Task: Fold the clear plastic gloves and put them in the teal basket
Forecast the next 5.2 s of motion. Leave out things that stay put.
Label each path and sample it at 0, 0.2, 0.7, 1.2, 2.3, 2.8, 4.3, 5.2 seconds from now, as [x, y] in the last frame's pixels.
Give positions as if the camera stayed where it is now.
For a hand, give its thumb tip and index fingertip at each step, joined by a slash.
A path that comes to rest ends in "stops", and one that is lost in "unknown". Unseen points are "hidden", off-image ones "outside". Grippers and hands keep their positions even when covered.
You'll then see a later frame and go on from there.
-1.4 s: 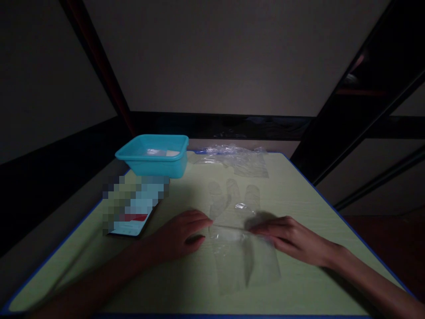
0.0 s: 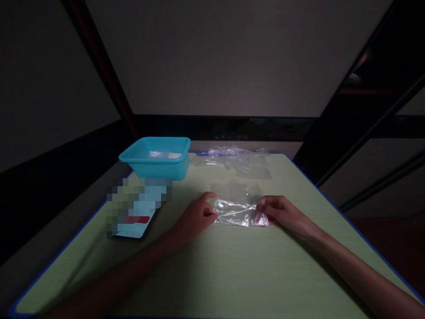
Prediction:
left hand: [215, 215]/[218, 200] [215, 215]/[218, 196] [214, 219]/[213, 195] [216, 219]/[213, 191] [215, 213]/[211, 186] [218, 211]/[212, 188] [220, 198]/[227, 189] [237, 211]/[238, 195]
right hand: [254, 208]/[260, 211] [257, 210]/[258, 199] [258, 211]/[259, 198] [259, 212]/[259, 198] [253, 198]/[256, 184] [258, 196]/[261, 184] [253, 200]/[248, 188] [242, 209]/[238, 191]

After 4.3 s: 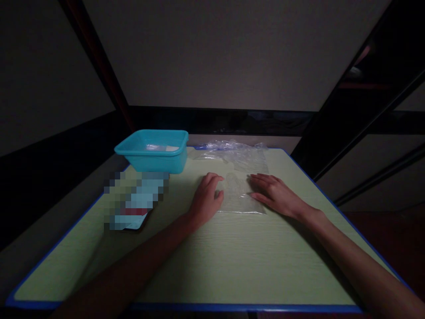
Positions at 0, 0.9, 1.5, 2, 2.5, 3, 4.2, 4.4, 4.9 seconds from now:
left hand: [218, 191]/[225, 182] [235, 204]/[235, 188] [240, 209]/[234, 188] [240, 212]/[230, 186] [208, 186]/[213, 174] [217, 193]/[224, 185] [220, 198]/[223, 180] [221, 200]/[224, 186] [223, 207]/[224, 187]
right hand: [250, 193]/[246, 181] [239, 201]/[236, 185] [237, 206]/[239, 185] [245, 213]/[241, 185] [264, 189]/[254, 175] [261, 194]/[251, 184] [261, 193]/[251, 181] [258, 195]/[249, 181] [257, 215]/[245, 185]

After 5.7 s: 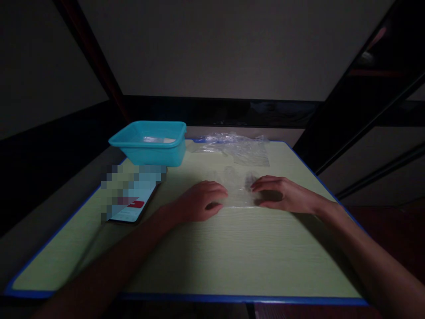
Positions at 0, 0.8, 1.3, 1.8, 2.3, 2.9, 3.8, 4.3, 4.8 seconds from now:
clear plastic glove: [237, 188] [237, 188] [237, 186] [237, 186] [237, 184] [242, 183] [232, 207] [222, 211] [208, 224]
left hand: [222, 205]/[228, 201] [220, 211]/[218, 206] [221, 203]/[219, 204] [219, 198]/[217, 204] [219, 197]/[217, 204] [216, 175]/[216, 181] [211, 185]/[208, 188] [203, 183]/[202, 188] [204, 184]/[201, 189]
right hand: [258, 205]/[249, 195] [263, 200]/[257, 207] [263, 195]/[260, 198] [256, 208]/[253, 203] [258, 192]/[259, 198] [270, 173]/[272, 179] [246, 185]/[251, 187] [247, 198]/[249, 189] [233, 226]/[239, 210]

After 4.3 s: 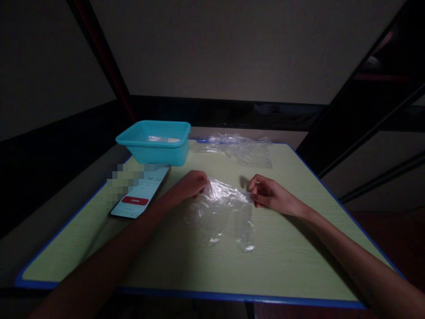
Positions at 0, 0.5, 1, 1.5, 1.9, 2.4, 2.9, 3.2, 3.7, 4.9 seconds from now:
clear plastic glove: [224, 211] [211, 223] [217, 219] [214, 220] [221, 211] [226, 209] [227, 208] [229, 206] [229, 207] [226, 207]
left hand: [207, 183]/[205, 188] [207, 184]/[204, 188] [203, 168]/[205, 170] [198, 168]/[201, 168] [198, 170]/[200, 169] [232, 197]/[235, 188] [243, 220]/[237, 189] [229, 226]/[226, 192] [214, 229]/[213, 191] [203, 198]/[210, 192]
right hand: [250, 199]/[252, 190] [236, 226]/[242, 210] [245, 212]/[237, 191] [240, 233]/[221, 182] [247, 228]/[232, 178] [246, 225]/[236, 178] [246, 228]/[235, 181] [246, 228]/[235, 182] [246, 227]/[234, 183] [264, 228]/[248, 220]

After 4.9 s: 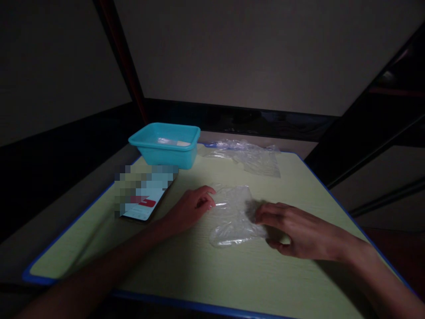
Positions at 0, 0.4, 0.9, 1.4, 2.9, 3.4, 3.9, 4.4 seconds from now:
clear plastic glove: [234, 215] [234, 216] [234, 215] [234, 215] [230, 199] [230, 195] stops
left hand: [210, 203]/[217, 198] [211, 204]/[216, 202] [213, 204]/[216, 206] [213, 204]/[217, 206] [202, 196]/[208, 193] [206, 204]/[208, 188] [202, 205]/[207, 187] [202, 199]/[206, 195]
right hand: [272, 240]/[255, 230] [269, 238]/[256, 233] [265, 234]/[260, 236] [264, 226]/[252, 221] [248, 193]/[257, 203] [244, 189]/[252, 197] stops

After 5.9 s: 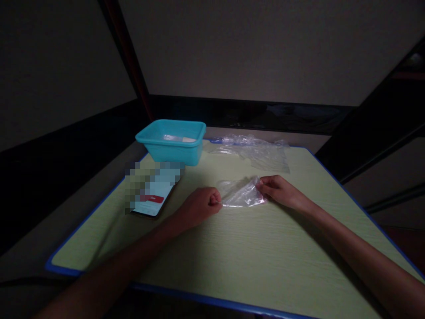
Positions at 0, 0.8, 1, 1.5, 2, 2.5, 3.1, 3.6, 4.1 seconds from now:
left hand: [217, 206]/[218, 207] [220, 207]/[221, 207] [217, 208]/[219, 204] [214, 212]/[218, 202] [216, 210]/[219, 197] [217, 206]/[218, 194] [215, 211]/[218, 194] [215, 204]/[214, 193] [214, 207]/[214, 194]
right hand: [252, 184]/[263, 195] [253, 185]/[261, 196] [253, 184]/[262, 196] [253, 185]/[263, 197] [254, 187]/[260, 193] stops

